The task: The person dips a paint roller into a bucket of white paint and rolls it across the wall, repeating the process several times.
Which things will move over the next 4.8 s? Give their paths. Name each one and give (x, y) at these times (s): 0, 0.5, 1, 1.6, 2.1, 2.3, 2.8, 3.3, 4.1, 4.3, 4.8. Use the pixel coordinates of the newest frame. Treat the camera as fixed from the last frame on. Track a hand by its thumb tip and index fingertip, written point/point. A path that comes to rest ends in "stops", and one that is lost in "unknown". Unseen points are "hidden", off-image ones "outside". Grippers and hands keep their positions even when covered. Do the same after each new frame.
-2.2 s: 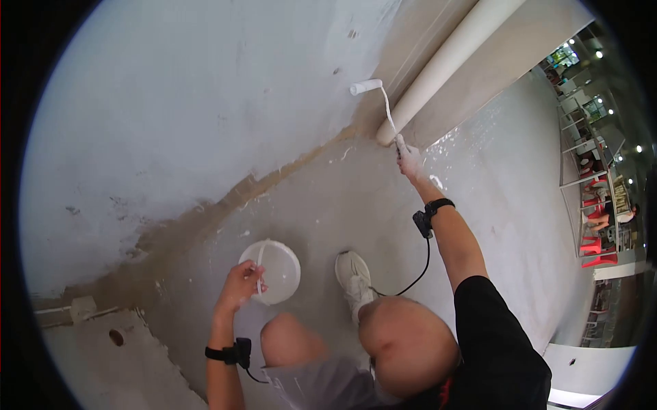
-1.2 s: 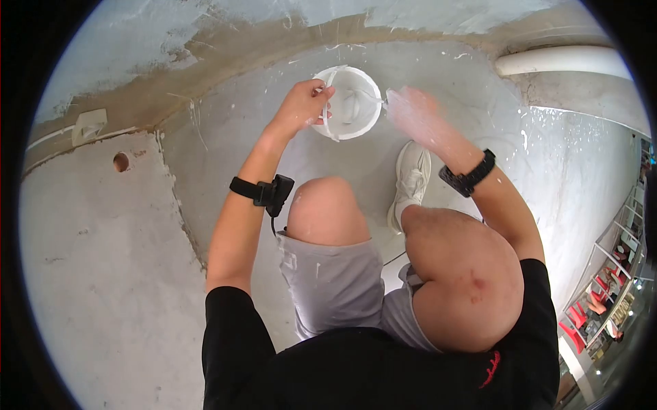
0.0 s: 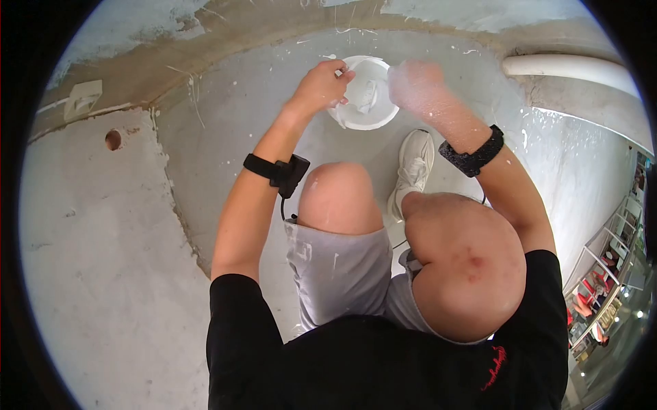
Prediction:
small white paint roller: (376, 88) (380, 81) (426, 104) (527, 88) (613, 83) hidden hidden (597, 54) (570, 53) (595, 54) (582, 50)
white plastic paint bucket: (362, 92) (362, 91) (367, 94) (370, 93) (372, 95) (371, 94) (376, 91) (397, 85) (401, 90) (392, 92) (383, 93)
left hand: (353, 74)/(347, 80) (350, 74)/(346, 79) (355, 77)/(349, 81) (356, 78)/(351, 82) (355, 85)/(350, 90) (354, 82)/(348, 87) (351, 94)/(342, 94) (384, 97)/(352, 85) (385, 87)/(366, 85) (377, 81)/(361, 77) (365, 92)/(353, 89)
right hand: (399, 87)/(401, 87) (412, 95)/(418, 98) (463, 138)/(467, 142) (529, 137)/(517, 146) (603, 126)/(589, 127) (609, 114)/(598, 114) (595, 88)/(587, 85) (586, 89)/(578, 86) (560, 88)/(551, 90) (580, 85)/(571, 84) (568, 82)/(556, 81)

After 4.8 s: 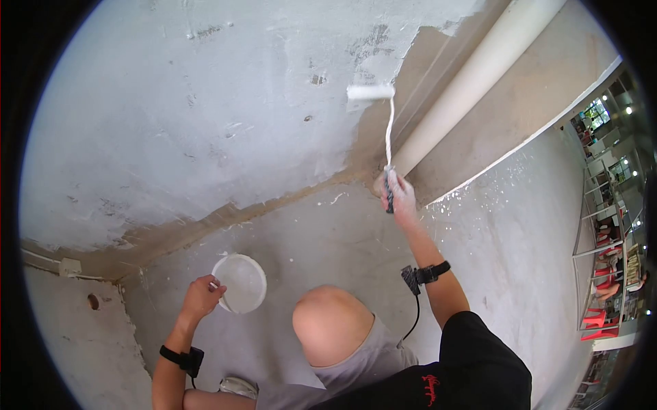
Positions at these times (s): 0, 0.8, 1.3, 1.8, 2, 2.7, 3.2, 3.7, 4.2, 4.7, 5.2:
small white paint roller: (391, 119) (388, 123) (411, 87) (405, 105) (388, 138) (421, 91) (398, 127) (429, 57) (382, 137) (397, 114) (393, 142)
left hand: (222, 288)/(216, 287) (224, 286)/(219, 283) (225, 286)/(220, 285) (228, 286)/(223, 284) stops
right hand: (393, 171)/(384, 180) (386, 174)/(379, 184) (408, 140)/(397, 150) (405, 156)/(398, 165) (392, 182)/(387, 191) (422, 141)/(411, 153) (403, 172)/(395, 185) (424, 108)/(409, 124) (383, 180)/(378, 195) (402, 163)/(396, 177) (396, 184)/(393, 199)

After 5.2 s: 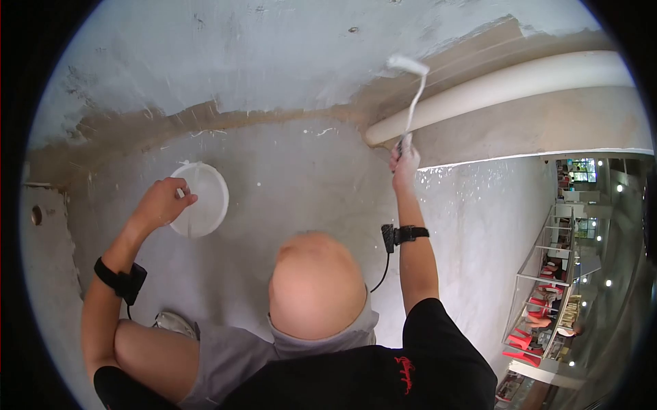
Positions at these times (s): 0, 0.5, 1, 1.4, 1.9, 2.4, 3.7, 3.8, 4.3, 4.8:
small white paint roller: (419, 94) (387, 111) (410, 92) (373, 118) (361, 123) (402, 114) (403, 112) (423, 101) (529, 66) (466, 78)
left hand: (193, 199)/(185, 197) (195, 199)/(187, 197) (197, 199)/(188, 199) (195, 198)/(186, 199) (193, 196)/(184, 197) (198, 198)/(188, 199) (211, 202)/(199, 197) (211, 202)/(199, 197) (209, 205)/(197, 200) (202, 206)/(192, 199)
right hand: (407, 135)/(397, 149) (388, 146)/(380, 161) (398, 132)/(388, 145) (376, 153)/(372, 167) (363, 153)/(360, 168) (401, 150)/(392, 166) (401, 149)/(392, 164) (417, 142)/(405, 156) (506, 99)/(485, 107) (452, 120)/(437, 130)

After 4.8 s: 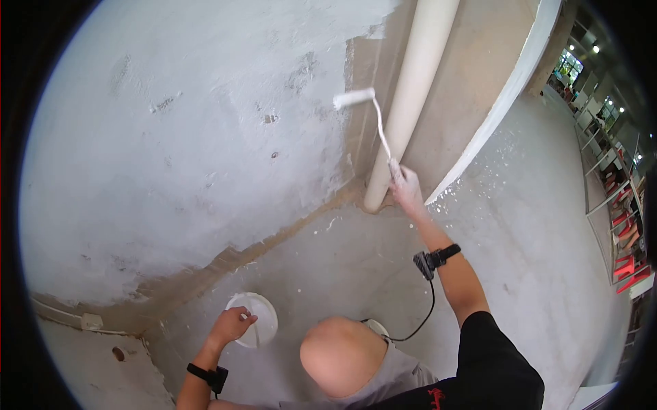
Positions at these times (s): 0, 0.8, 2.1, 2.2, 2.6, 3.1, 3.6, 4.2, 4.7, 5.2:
small white paint roller: (379, 119) (367, 168) (260, 305) (259, 307) (261, 306) (257, 305) (259, 304) stops
left hand: (254, 319)/(247, 317) (245, 318)/(241, 323) (234, 314)/(236, 319) (234, 313)/(236, 319) (238, 314)/(240, 319) (241, 314)/(241, 319) stops
right hand: (392, 162)/(391, 176) (379, 199)/(381, 215) (271, 301)/(280, 296) (270, 302)/(280, 296) (276, 298)/(280, 294) (271, 296)/(276, 291) (272, 297)/(279, 292) (279, 299)/(286, 294) stops

